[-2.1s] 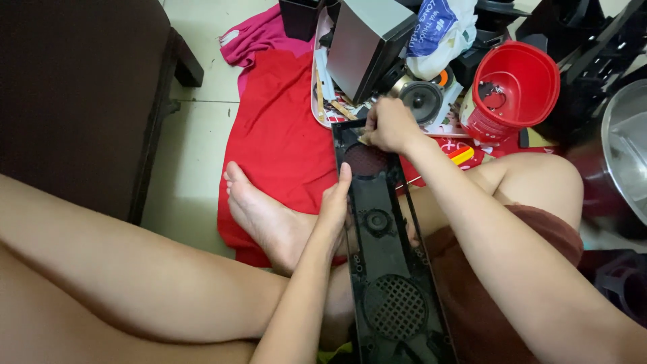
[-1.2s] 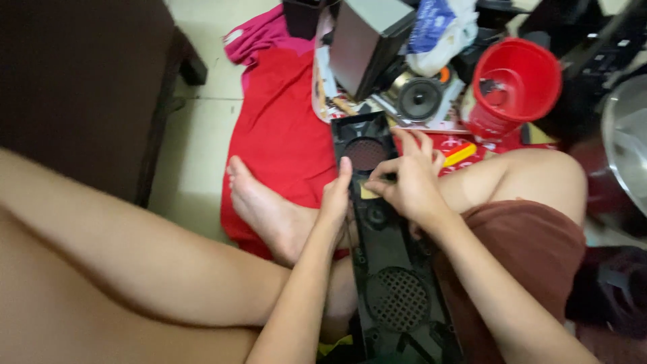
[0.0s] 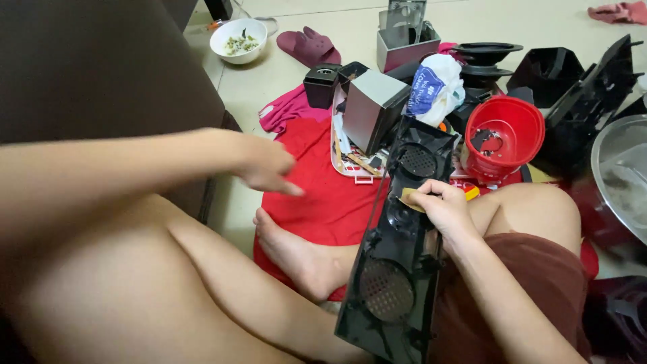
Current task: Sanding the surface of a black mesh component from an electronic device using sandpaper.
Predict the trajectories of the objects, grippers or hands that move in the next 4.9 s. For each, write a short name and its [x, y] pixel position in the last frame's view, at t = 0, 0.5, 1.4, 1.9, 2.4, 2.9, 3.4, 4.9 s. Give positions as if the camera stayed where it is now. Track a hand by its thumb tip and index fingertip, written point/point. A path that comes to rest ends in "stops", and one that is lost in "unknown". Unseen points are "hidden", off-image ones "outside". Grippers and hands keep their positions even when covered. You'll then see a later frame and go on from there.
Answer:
black plastic speaker panel with mesh grilles: [402, 222] [385, 219] [363, 218] [366, 216] [360, 212] [345, 212] [342, 214] [347, 213]
small yellow piece of sandpaper: [412, 199] [396, 194] [373, 199] [375, 200] [370, 184] [348, 205] [340, 208] [346, 206]
left hand: [301, 192]/[261, 187] [259, 193]/[252, 174] [326, 197]/[324, 199] [262, 202]/[259, 199] [330, 175]/[307, 186] [314, 196]/[306, 194] [311, 197]/[304, 192] [319, 203]/[311, 196]
right hand: [410, 195]/[413, 192] [392, 191]/[396, 188] [358, 195]/[366, 192] [359, 193]/[370, 196] [360, 173]/[368, 189] [343, 209]/[347, 196] [327, 213]/[335, 201] [337, 210]/[344, 200]

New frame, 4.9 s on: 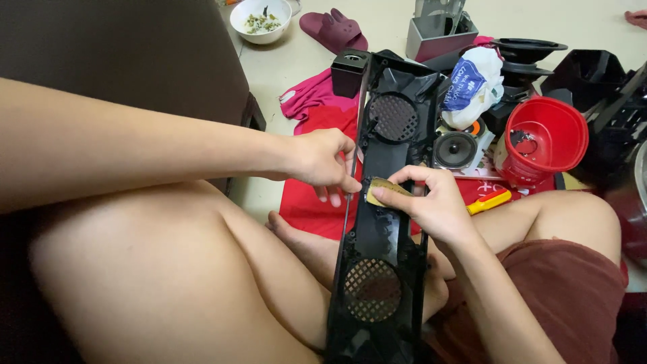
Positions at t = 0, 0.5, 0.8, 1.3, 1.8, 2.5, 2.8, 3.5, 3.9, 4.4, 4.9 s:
black plastic speaker panel with mesh grilles: [383, 200] [382, 206] [394, 208] [457, 214] [443, 233] [380, 228] [384, 224] [394, 229] [389, 226] [385, 228] [382, 227]
small yellow piece of sandpaper: [383, 193] [381, 202] [398, 197] [465, 203] [445, 222] [383, 214] [387, 210] [399, 222] [392, 222] stops
left hand: [355, 188]/[345, 181] [352, 195]/[342, 187] [357, 199]/[348, 187] [394, 189]/[371, 191] [379, 190]/[397, 204] [335, 201]/[348, 207] [330, 195]/[353, 195] [372, 202]/[353, 209] [353, 202]/[354, 208] [352, 203]/[356, 211] [351, 225]/[348, 221]
right hand: [374, 197]/[381, 186] [373, 204]/[382, 194] [383, 196]/[393, 188] [455, 203]/[459, 197] [435, 224]/[437, 215] [378, 219]/[381, 214] [379, 216]/[382, 209] [390, 226]/[396, 218] [384, 229]/[390, 219] stops

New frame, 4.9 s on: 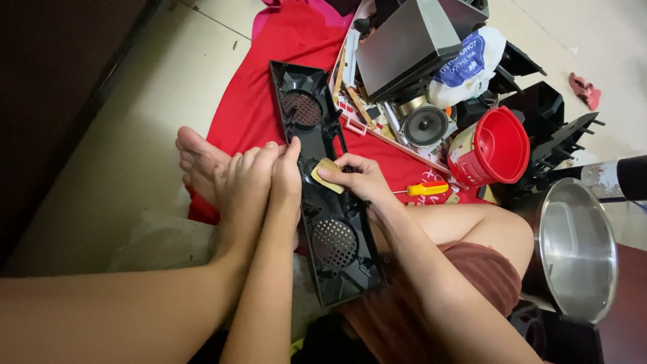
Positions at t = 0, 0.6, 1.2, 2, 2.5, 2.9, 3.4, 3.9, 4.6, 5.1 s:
black plastic speaker panel with mesh grilles: [319, 176] [319, 177] [318, 173] [318, 177] [319, 180] [320, 176] [321, 177] [314, 172] [291, 134] [293, 135]
small yellow piece of sandpaper: [328, 175] [327, 176] [326, 172] [330, 198] [332, 194] [330, 197] [324, 187] [327, 201] [318, 173] [318, 187]
left hand: [285, 158]/[283, 151] [284, 153]/[278, 151] [283, 156]/[283, 145] [294, 146]/[282, 162] [281, 168]/[283, 156] [299, 133]/[295, 144] [296, 139]/[296, 145] [292, 140]/[291, 145] [284, 119]/[283, 123] [292, 118]/[280, 125]
right hand: [319, 174]/[328, 172] [320, 174]/[329, 171] [317, 171]/[327, 169] [322, 205]/[324, 191] [329, 203]/[333, 189] [324, 206]/[327, 190] [318, 188]/[327, 176] [335, 200]/[321, 194] [312, 176]/[320, 166] [315, 192]/[322, 184]

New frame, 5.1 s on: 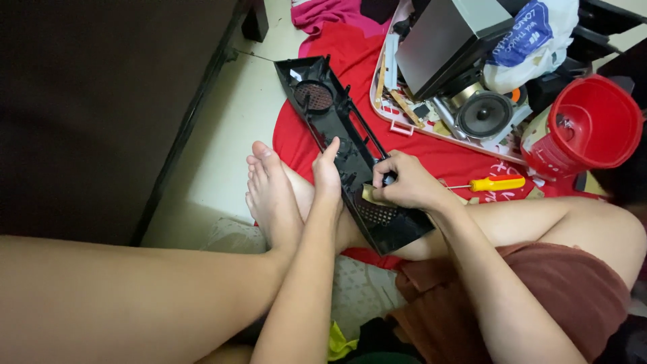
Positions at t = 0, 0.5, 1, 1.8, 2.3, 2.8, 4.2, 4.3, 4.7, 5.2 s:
black plastic speaker panel with mesh grilles: [345, 151] [346, 148] [346, 148] [350, 142] [368, 153] stops
small yellow piece of sandpaper: [374, 194] [382, 201] [382, 201] [418, 169] hidden hidden hidden hidden hidden hidden
left hand: [340, 136]/[333, 145] [343, 134]/[340, 141] [342, 131]/[333, 143] [337, 137]/[336, 147] [355, 147]/[346, 150] [355, 145]/[344, 146] stops
right hand: [372, 199]/[377, 190] [373, 196]/[382, 192] [372, 195]/[384, 193] [410, 161]/[411, 157] [407, 151]/[405, 165] [401, 167]/[398, 174] [400, 164]/[399, 175] [394, 167]/[391, 176] [398, 160]/[396, 176] [396, 156]/[397, 176]

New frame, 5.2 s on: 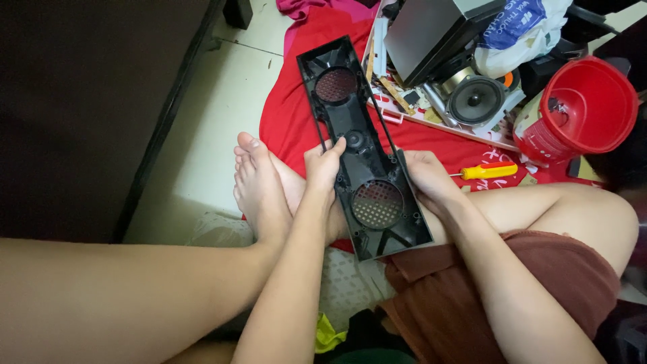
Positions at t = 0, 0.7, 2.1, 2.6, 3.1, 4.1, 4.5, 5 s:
black plastic speaker panel with mesh grilles: [356, 143] [337, 134] [326, 134] stops
small yellow piece of sandpaper: hidden [407, 153] [362, 186] [362, 190] [361, 191] [358, 195] [358, 193] [377, 174]
left hand: [343, 137]/[332, 139] [325, 129]/[316, 132] [320, 134]/[311, 135] [320, 134]/[312, 134] [320, 133]/[309, 133] [322, 134]/[308, 134] [322, 134]/[309, 134] [323, 136]/[315, 136]
right hand: [388, 149]/[389, 169] [412, 133]/[410, 156] [359, 189]/[363, 179] [359, 195]/[361, 184] [358, 195]/[362, 183] [355, 201]/[361, 191] [353, 199]/[360, 191] [373, 178]/[384, 174]

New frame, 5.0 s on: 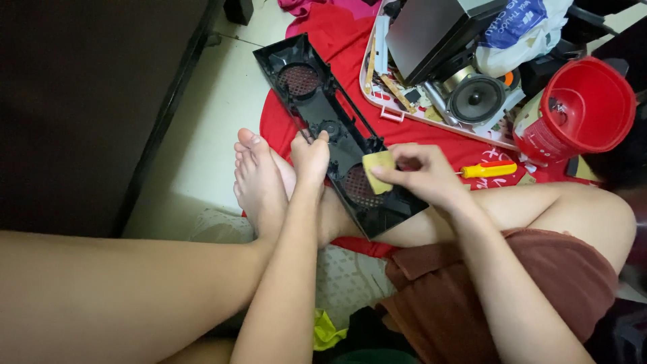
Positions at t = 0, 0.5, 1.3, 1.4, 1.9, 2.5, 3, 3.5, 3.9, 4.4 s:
black plastic speaker panel with mesh grilles: [332, 132] [331, 134] [331, 134] [330, 134] [331, 135] [331, 133] [330, 135] [346, 122] [357, 123] [362, 122]
small yellow piece of sandpaper: [379, 171] [378, 214] [378, 211] [380, 207] [376, 207] [373, 211] [374, 206] [397, 179] stops
left hand: [325, 132]/[317, 133] [325, 136]/[319, 137] [325, 136]/[318, 137] [325, 136]/[317, 137] [324, 136]/[318, 137] [325, 136]/[319, 136] [325, 137]/[311, 136] [333, 128]/[316, 132] [342, 134]/[319, 148] [269, 113]/[261, 92]
right hand: [375, 175]/[386, 171] [377, 213]/[383, 205] [377, 208]/[386, 206] [379, 206]/[388, 205] [377, 207]/[386, 203] [374, 209]/[383, 204] [377, 205]/[384, 202] [397, 178]/[407, 181] stops

